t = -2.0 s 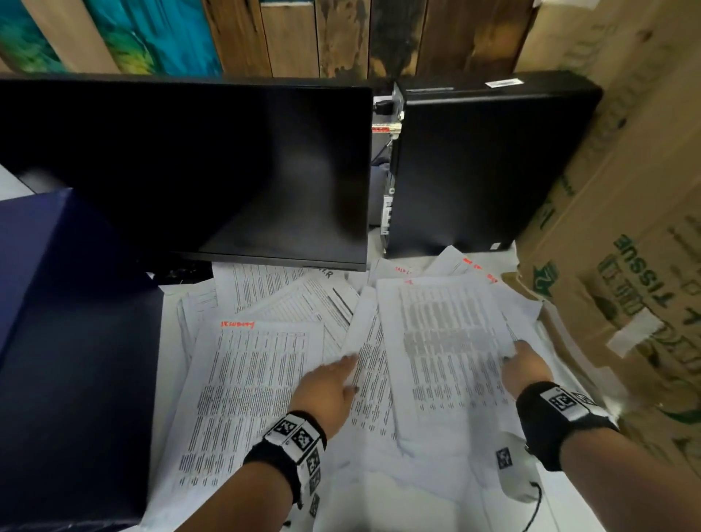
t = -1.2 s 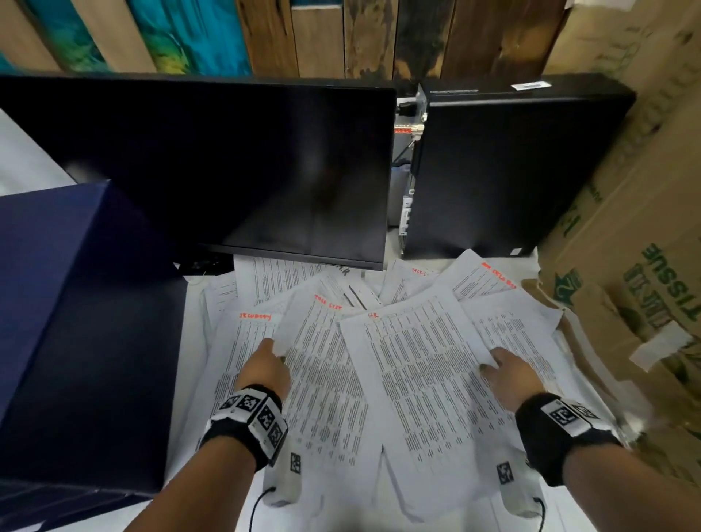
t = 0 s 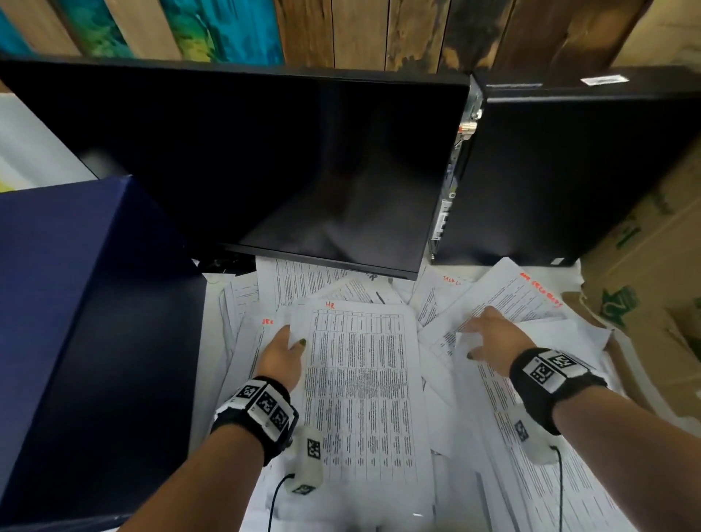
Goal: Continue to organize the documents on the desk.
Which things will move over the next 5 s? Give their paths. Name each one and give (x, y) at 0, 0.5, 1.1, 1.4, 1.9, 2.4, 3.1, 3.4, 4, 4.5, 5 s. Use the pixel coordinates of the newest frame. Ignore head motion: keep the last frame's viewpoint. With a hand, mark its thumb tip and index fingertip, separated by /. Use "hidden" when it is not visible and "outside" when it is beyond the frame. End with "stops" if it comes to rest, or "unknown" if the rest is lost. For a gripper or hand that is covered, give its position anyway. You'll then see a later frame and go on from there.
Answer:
printed sheet marked HR in red: (537, 428) (456, 434) (350, 412) (332, 384) (342, 386) (331, 381) stops
printed sheet with long red heading: (509, 298) (509, 298) (509, 298) (504, 343) (502, 415) (497, 434) (504, 460) (496, 435) (467, 481) stops
printed sheet marked ADMIN in red: hidden hidden hidden hidden (507, 310) (507, 310) (507, 310) (490, 307) (483, 285) (431, 375) (424, 386)
left hand: (300, 337)/(290, 327) (325, 340)/(331, 324) (300, 347)/(293, 324) (277, 341)/(275, 332) (280, 337)/(273, 333) (279, 338)/(274, 334) (279, 338)/(273, 333) (279, 337)/(271, 330) (281, 338)/(269, 330) (281, 339)/(271, 332) (280, 338)/(274, 335)
right hand: (469, 355)/(463, 329) (417, 304)/(409, 309) (435, 321)/(416, 304) (454, 378)/(464, 320) (453, 373)/(457, 333) (474, 340)/(475, 321) (479, 387)/(483, 389) (481, 356)/(468, 345) (499, 253)/(483, 245) (407, 436)/(396, 435) (459, 359)/(484, 326)

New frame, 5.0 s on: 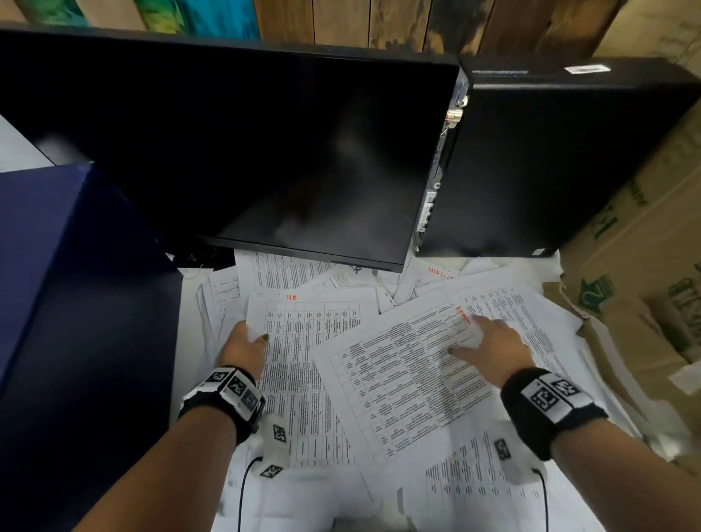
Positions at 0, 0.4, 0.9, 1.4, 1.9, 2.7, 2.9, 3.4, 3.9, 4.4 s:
printed sheet marked ADMIN in red: (411, 378) (464, 411) (467, 422) (467, 422) (467, 422) hidden hidden hidden hidden hidden
printed sheet marked ADMIN in red: (520, 318) (520, 318) (513, 314) (505, 311) (551, 262) (454, 410) (457, 419) (457, 419) (457, 419) (476, 427)
printed sheet marked TASK LIST in red: (427, 276) (427, 276) (427, 276) (427, 276) (427, 276) (427, 276) (427, 276) (449, 300) (500, 301) (543, 324)
left hand: (262, 334)/(256, 331) (262, 334)/(253, 329) (263, 334)/(254, 327) (263, 334)/(255, 329) (258, 335)/(252, 332) (257, 336)/(253, 329) (257, 335)/(252, 328) (257, 335)/(255, 328) (261, 334)/(242, 313) (429, 354)/(423, 316)
right hand: (444, 351)/(468, 317) (475, 377)/(452, 317) (525, 350)/(551, 322) (556, 322)/(559, 315) (609, 196)/(570, 191) (462, 321)/(438, 292) (461, 326)/(457, 336) (483, 313)/(505, 325) (545, 310)/(551, 306) (549, 355)/(528, 347)

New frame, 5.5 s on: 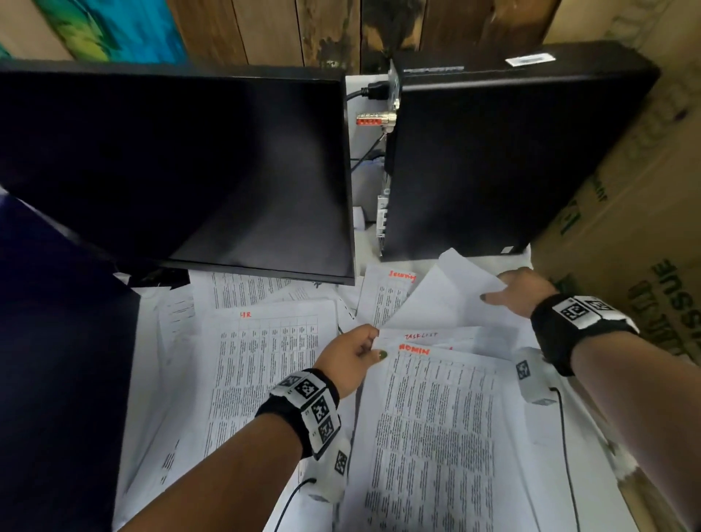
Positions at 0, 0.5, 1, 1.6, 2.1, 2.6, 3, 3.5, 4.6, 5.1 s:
printed sheet marked ADMIN in red: (436, 439) (428, 459) outside outside outside outside outside outside outside (440, 448)
printed sheet marked TASK LIST in red: (438, 338) (430, 344) hidden hidden hidden (424, 339) (424, 339) (424, 339) (424, 339) (443, 345)
printed sheet marked HR in red: (460, 298) (462, 297) (429, 345) (415, 405) (397, 408) (285, 413) (265, 415) (260, 365) stops
printed sheet marked Security in red: (389, 291) (389, 291) (389, 291) (389, 291) (389, 291) (389, 291) (389, 291) (389, 291) (420, 303) (452, 320)
left hand: (382, 351)/(383, 344) (372, 355)/(379, 347) (360, 321)/(375, 342) (362, 412)/(360, 404) (332, 439)/(344, 407) (226, 451)/(219, 454) (198, 400)/(186, 411) (219, 393)/(205, 372) (357, 391)/(354, 391) (384, 342)/(366, 296)
right hand: (483, 296)/(500, 286) (496, 296)/(510, 281) (509, 336)/(480, 327) (395, 482)/(429, 469) (461, 339)/(498, 316) (361, 381)/(361, 348) (334, 378)/(349, 371) (353, 366)/(358, 344) (470, 301)/(477, 307) (502, 332)/(514, 341)

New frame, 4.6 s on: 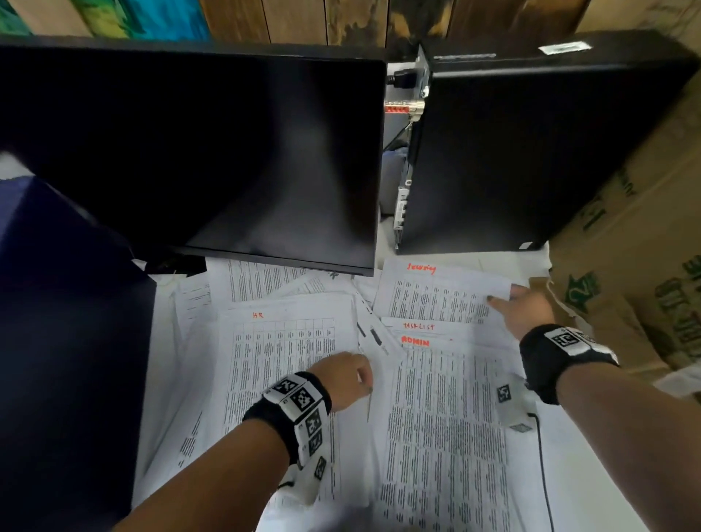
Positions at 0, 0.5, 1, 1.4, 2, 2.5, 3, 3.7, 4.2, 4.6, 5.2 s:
printed sheet marked ADMIN in red: (449, 428) (458, 434) (461, 456) (448, 444) (449, 451) (448, 454) (448, 450) (456, 451) outside stops
printed sheet marked TASK LIST in red: (438, 329) (460, 339) hidden hidden hidden hidden hidden hidden hidden hidden hidden
printed sheet marked Security in red: (440, 296) (470, 314) (471, 367) (442, 363) (446, 381) (439, 381) (438, 369) (435, 327) hidden hidden hidden
printed sheet marked ADMIN in red: (529, 352) (529, 352) (529, 352) (447, 323) (472, 318) (458, 329) (462, 323) (510, 240) (425, 341) (435, 363) (441, 373)
left hand: (373, 383)/(369, 383) (401, 335)/(384, 288) (409, 381)/(415, 362) (389, 383)/(394, 363) (386, 387)/(391, 373) (382, 388)/(389, 374) (381, 388)/(387, 373) (388, 371)/(391, 344) (355, 309)/(375, 344) (357, 379)/(367, 354) (379, 384)/(369, 346)
right hand: (487, 296)/(493, 303) (518, 328)/(531, 337) (536, 338)/(513, 329) (477, 335)/(490, 315) (512, 301)/(516, 281) (489, 334)/(499, 303) (497, 333)/(508, 318) (593, 209)/(588, 188) (440, 417)/(439, 420) (455, 370)/(463, 335) (496, 351)/(504, 332)

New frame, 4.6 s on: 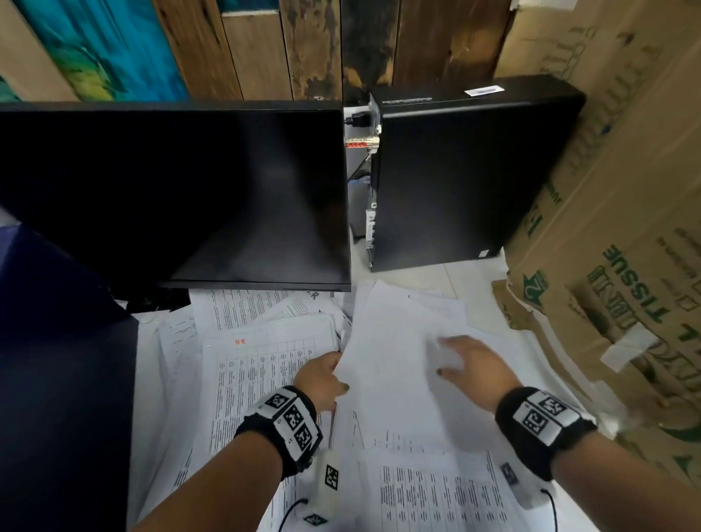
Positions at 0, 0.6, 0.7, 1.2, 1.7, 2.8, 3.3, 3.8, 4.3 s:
printed sheet marked ADMIN in red: (416, 367) (422, 375) (430, 357) (451, 268) (426, 366) (430, 411) (423, 437) stops
printed sheet marked HR in red: hidden hidden (421, 436) (408, 369) (371, 306) (361, 370) (365, 383) (343, 382) (347, 381)
printed sheet marked HR in black: (374, 293) (374, 293) (374, 293) (374, 293) (374, 293) (374, 293) (374, 293) (369, 290) (397, 281)
left hand: (345, 389)/(352, 365) (366, 390)/(353, 357) (359, 402)/(350, 357) (353, 377)/(344, 360) (351, 379)/(359, 373) (369, 384)/(368, 380) (346, 377)/(356, 374) (300, 382)/(334, 371) (323, 380)/(313, 333)
right hand: (433, 369)/(437, 337) (468, 349)/(474, 331) (484, 335)/(489, 325) (521, 286)/(508, 283) (397, 407)/(385, 402) (401, 363)/(381, 340) (435, 312)/(427, 296) (401, 300)/(393, 276) (436, 275)/(428, 273)

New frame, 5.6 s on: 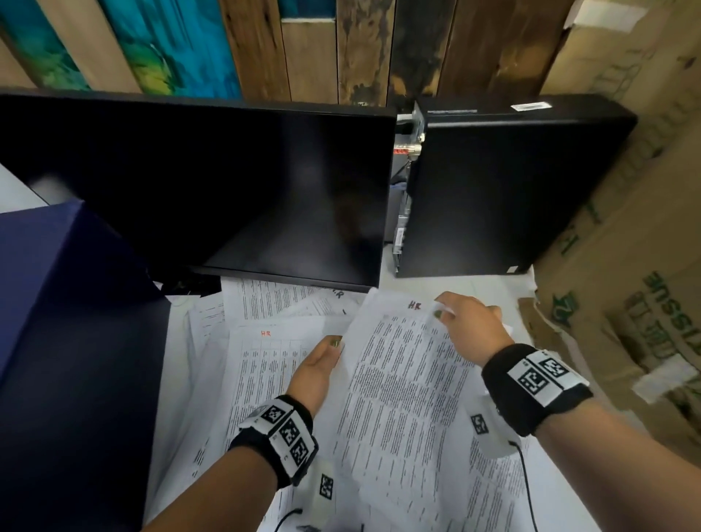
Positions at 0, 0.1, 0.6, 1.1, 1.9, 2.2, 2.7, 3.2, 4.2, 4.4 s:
printed sheet marked HR in red: (367, 302) (364, 297) (228, 300) hidden hidden hidden hidden hidden hidden hidden
printed sheet marked HR in black: (400, 389) (392, 384) (297, 358) (284, 411) (285, 405) stops
bunch of printed sheets: hidden hidden hidden (386, 316) (382, 314) (397, 306) (447, 279) (505, 261) (496, 394) (501, 406)
left hand: (342, 343)/(355, 341) (348, 347)/(353, 338) (244, 341)/(245, 339) (228, 390)/(211, 370) (309, 373)/(308, 333) (318, 386)/(322, 336) (319, 392)/(327, 346) (347, 353)/(351, 326) (376, 288)/(400, 297) (389, 332)/(395, 313)
right hand: (450, 308)/(431, 305) (444, 304)/(425, 301) (394, 328)/(414, 279) (409, 355)/(425, 317) (397, 335)/(411, 332) (408, 313)/(414, 304) (457, 241)/(457, 245) (541, 200)/(540, 185) (553, 335)/(548, 326) (539, 350)/(532, 345)

